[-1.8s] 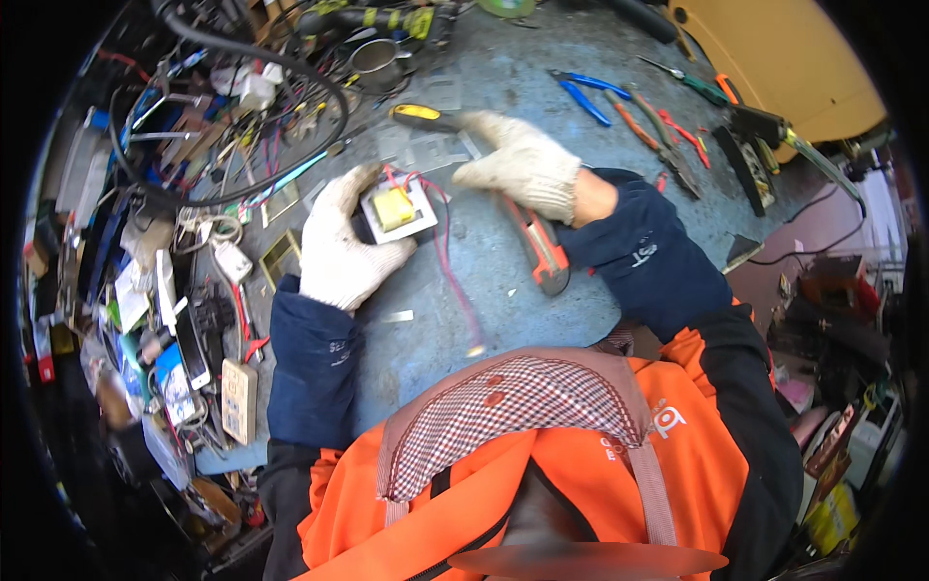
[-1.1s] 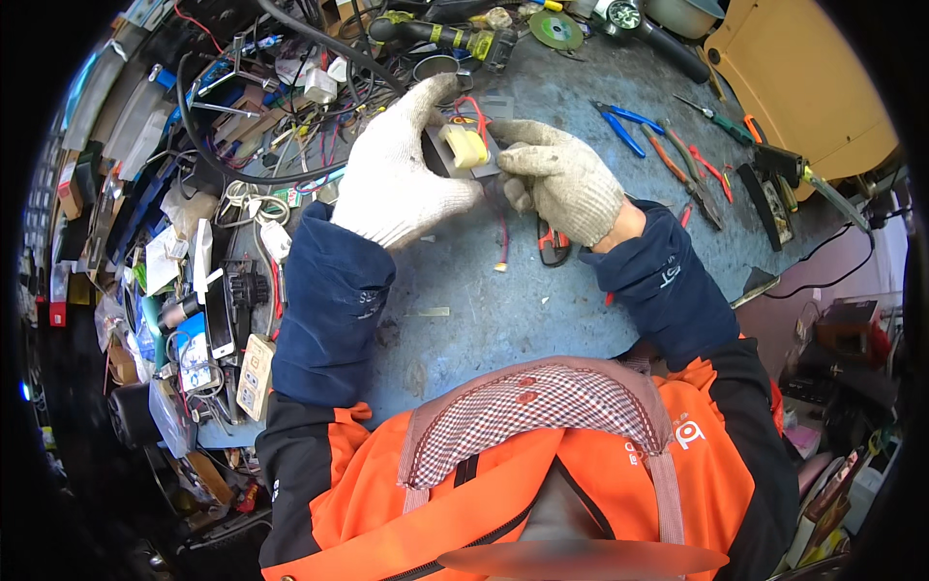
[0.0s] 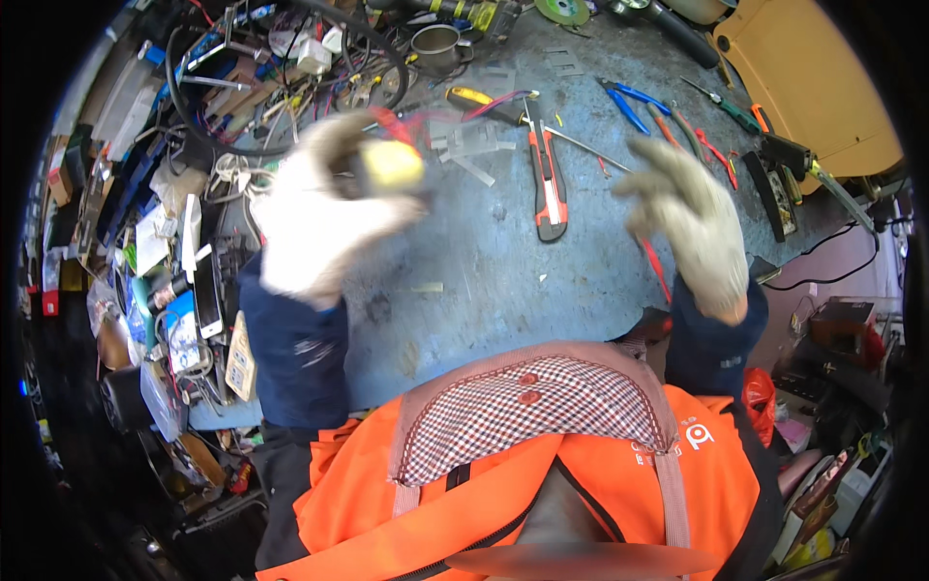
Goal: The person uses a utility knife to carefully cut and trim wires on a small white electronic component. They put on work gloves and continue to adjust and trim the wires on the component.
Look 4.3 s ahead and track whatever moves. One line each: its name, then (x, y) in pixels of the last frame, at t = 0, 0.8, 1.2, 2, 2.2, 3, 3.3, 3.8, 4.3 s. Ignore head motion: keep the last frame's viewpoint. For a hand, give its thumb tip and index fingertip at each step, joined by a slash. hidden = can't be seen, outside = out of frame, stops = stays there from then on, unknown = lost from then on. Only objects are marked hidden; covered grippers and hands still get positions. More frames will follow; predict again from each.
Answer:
small transformer with yellow coil and wires: (386, 164) (457, 210) (445, 221) (476, 207) (473, 209) (365, 179) (372, 168) (390, 175) (404, 178)
left hand: (397, 196)/(374, 129) (466, 246)/(430, 185) (451, 257)/(417, 201) (481, 243)/(445, 194) (483, 239)/(451, 175) (326, 169)/(379, 150) (331, 170)/(384, 154) (340, 165)/(388, 148) (362, 164)/(407, 152)
right hand: (649, 201)/(634, 148) (599, 226)/(598, 195) (574, 196)/(578, 174) (574, 191)/(578, 170) (574, 195)/(578, 171) stops

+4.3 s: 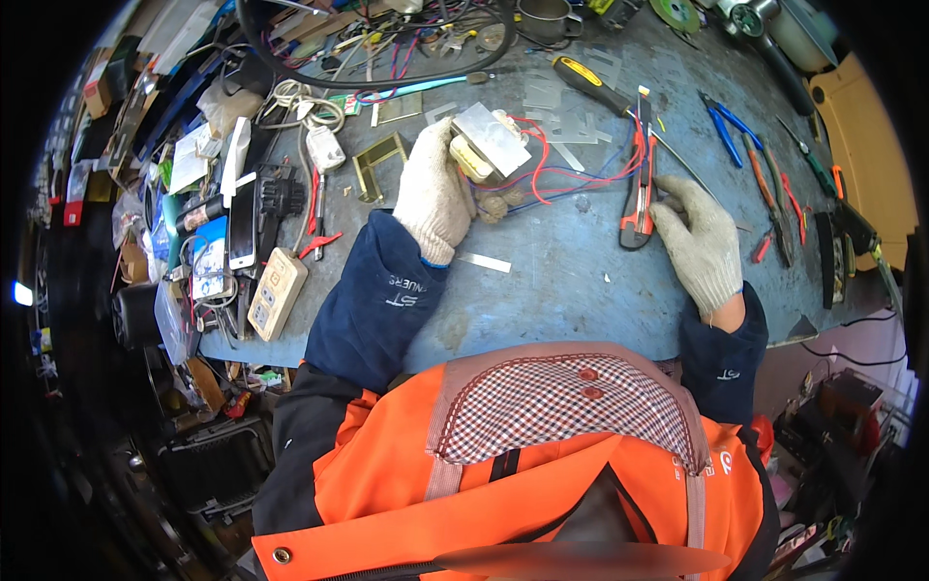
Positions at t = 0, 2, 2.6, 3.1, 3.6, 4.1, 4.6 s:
small transformer with yellow coil and wires: (488, 142) (490, 161) (518, 150) (525, 150) (524, 149) (521, 156) (544, 180)
red and black utility knife: (639, 177) (639, 177) (639, 177) (634, 212) (648, 209) (623, 221) (617, 230)
left hand: (445, 117)/(496, 115) (520, 197)/(469, 124) (538, 185)/(495, 122) (538, 185)/(502, 121) (536, 185)/(504, 119) (531, 185)/(505, 115) (547, 231)/(539, 137)
right hand: (658, 212)/(661, 183) (590, 319)/(603, 304) (569, 326)/(581, 300) (614, 167)/(638, 140) (630, 170)/(648, 116) (592, 173)/(592, 148) (592, 162)/(584, 159)

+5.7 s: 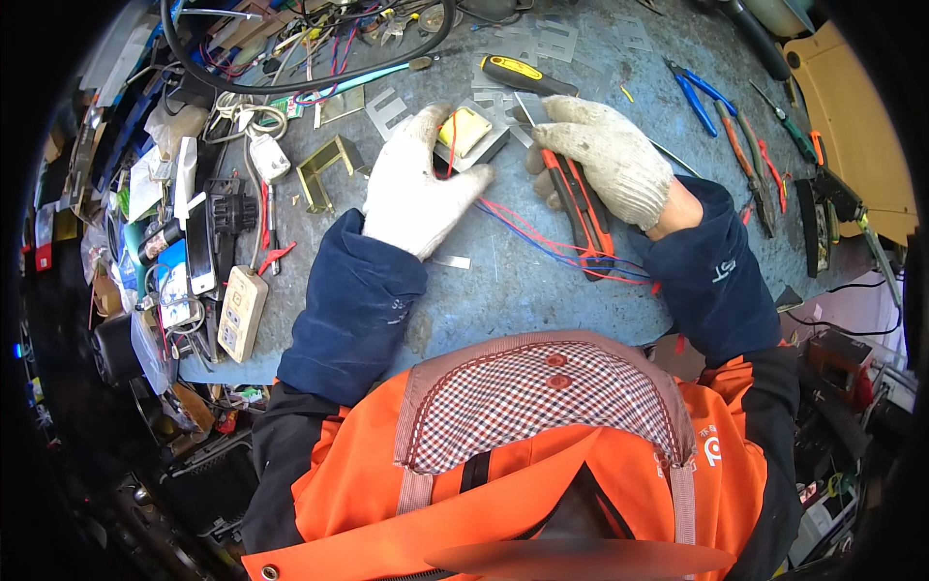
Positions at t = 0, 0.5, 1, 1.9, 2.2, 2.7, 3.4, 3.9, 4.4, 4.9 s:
small transformer with yellow coil and wires: (467, 138) (473, 149) (473, 147) (480, 147) (485, 148) (485, 159) stops
red and black utility knife: (578, 203) (549, 230) (551, 231) (564, 226) (546, 242) (569, 240) (563, 239) (609, 198) (569, 227) (568, 225)
left hand: (482, 173)/(441, 108) (482, 184)/(447, 121) (482, 182)/(450, 121) (501, 177)/(453, 130) (504, 185)/(452, 134) (502, 200)/(464, 121) (494, 202)/(471, 122) stops
right hand: (533, 131)/(529, 130) (524, 151)/(510, 157) (526, 152)/(512, 161) (520, 136)/(506, 153) (516, 157)/(499, 133) (510, 155)/(495, 124) (510, 159)/(504, 118) (562, 116)/(560, 75) (521, 145)/(508, 122) (523, 145)/(510, 145)

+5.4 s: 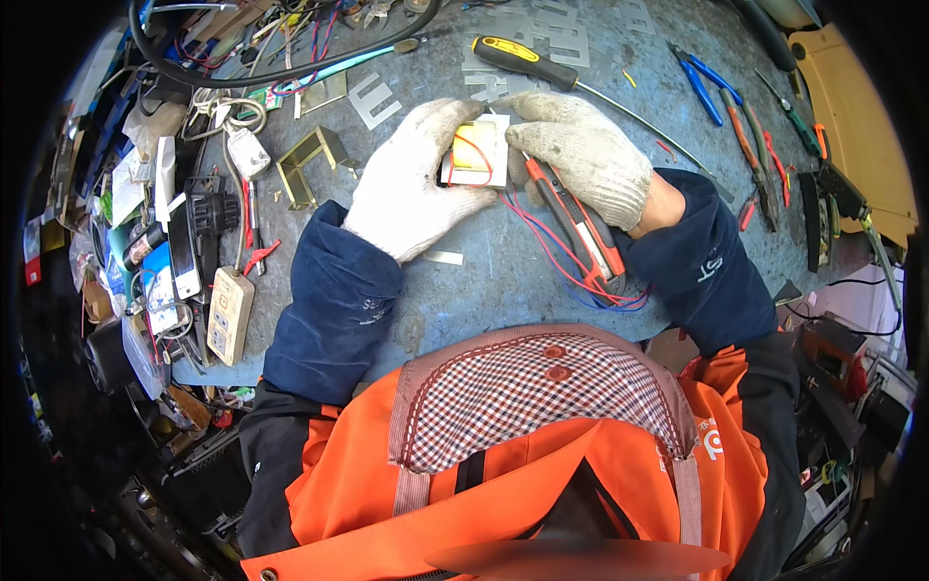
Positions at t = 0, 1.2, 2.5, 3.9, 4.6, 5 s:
small transformer with yellow coil and wires: (476, 151) (466, 156) (464, 157) (474, 151) (468, 155) (459, 161)
red and black utility knife: (572, 218) (575, 258) (577, 232) (573, 260) (577, 231) (574, 232)
left hand: (489, 192)/(470, 110) (472, 203)/(452, 110) (463, 197)/(445, 105) (489, 182)/(447, 114) (454, 195)/(449, 104) (453, 195)/(452, 121)
right hand: (515, 132)/(496, 126) (502, 182)/(499, 115) (516, 168)/(505, 116) (518, 186)/(503, 124) (484, 176)/(479, 126) (485, 180)/(464, 107)

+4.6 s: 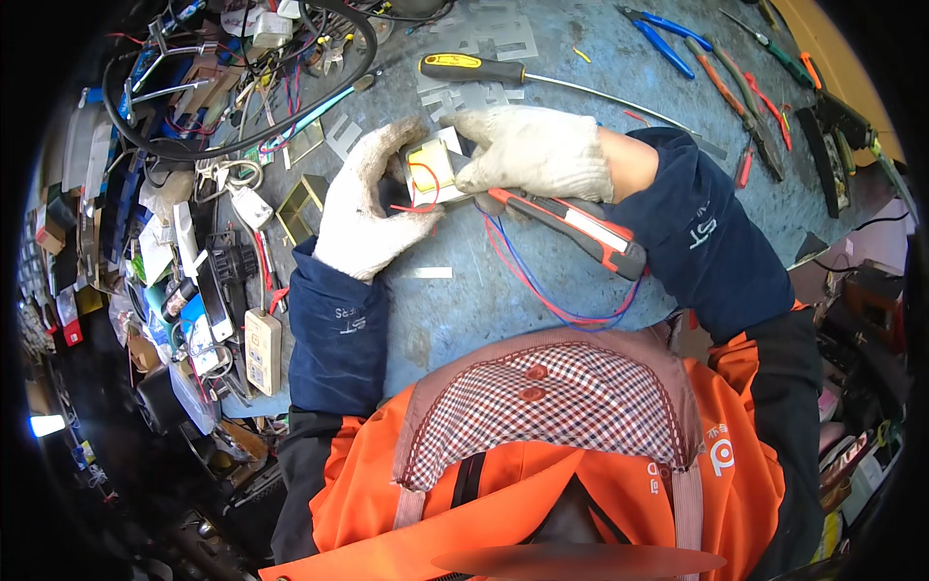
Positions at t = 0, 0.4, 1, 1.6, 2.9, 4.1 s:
red and black utility knife: (562, 222) (558, 223) (553, 224) (556, 222) (605, 220) (570, 217)
brass-colored metal bracket: (302, 209) (302, 209) (302, 209) (302, 209) (302, 209) (273, 225)
left hand: (434, 213)/(410, 128) (433, 213)/(414, 144) (438, 213)/(413, 135) (442, 215)/(417, 131) (414, 230)/(385, 153) (383, 170)/(354, 102)
right hand: (454, 189)/(446, 141) (454, 193)/(427, 127) (463, 161)/(443, 115) (468, 157)/(448, 109) (510, 155)/(488, 83) (468, 170)/(461, 99)

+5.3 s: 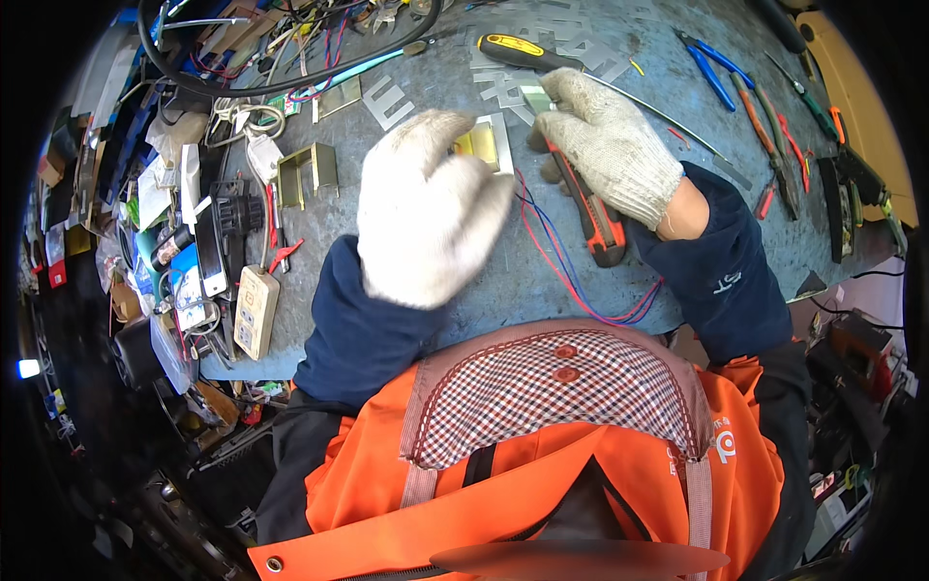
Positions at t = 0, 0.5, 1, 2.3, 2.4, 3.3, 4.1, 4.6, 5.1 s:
red and black utility knife: (581, 192) (574, 204) (574, 203) (574, 239) stops
left hand: (498, 187)/(480, 159) (485, 195)/(448, 115) (486, 195)/(459, 119) (517, 174)/(456, 120) (517, 174)/(456, 120) (525, 177)/(461, 127) (533, 177)/(480, 145) (525, 178)/(458, 129) (529, 178)/(457, 126)
right hand: (543, 127)/(535, 101) (530, 130)/(513, 117) (524, 130)/(511, 110) (544, 160)/(522, 144) (543, 160)/(523, 144) (555, 183)/(537, 161) (553, 177)/(537, 147) (543, 164)/(525, 142) (543, 162)/(525, 138)

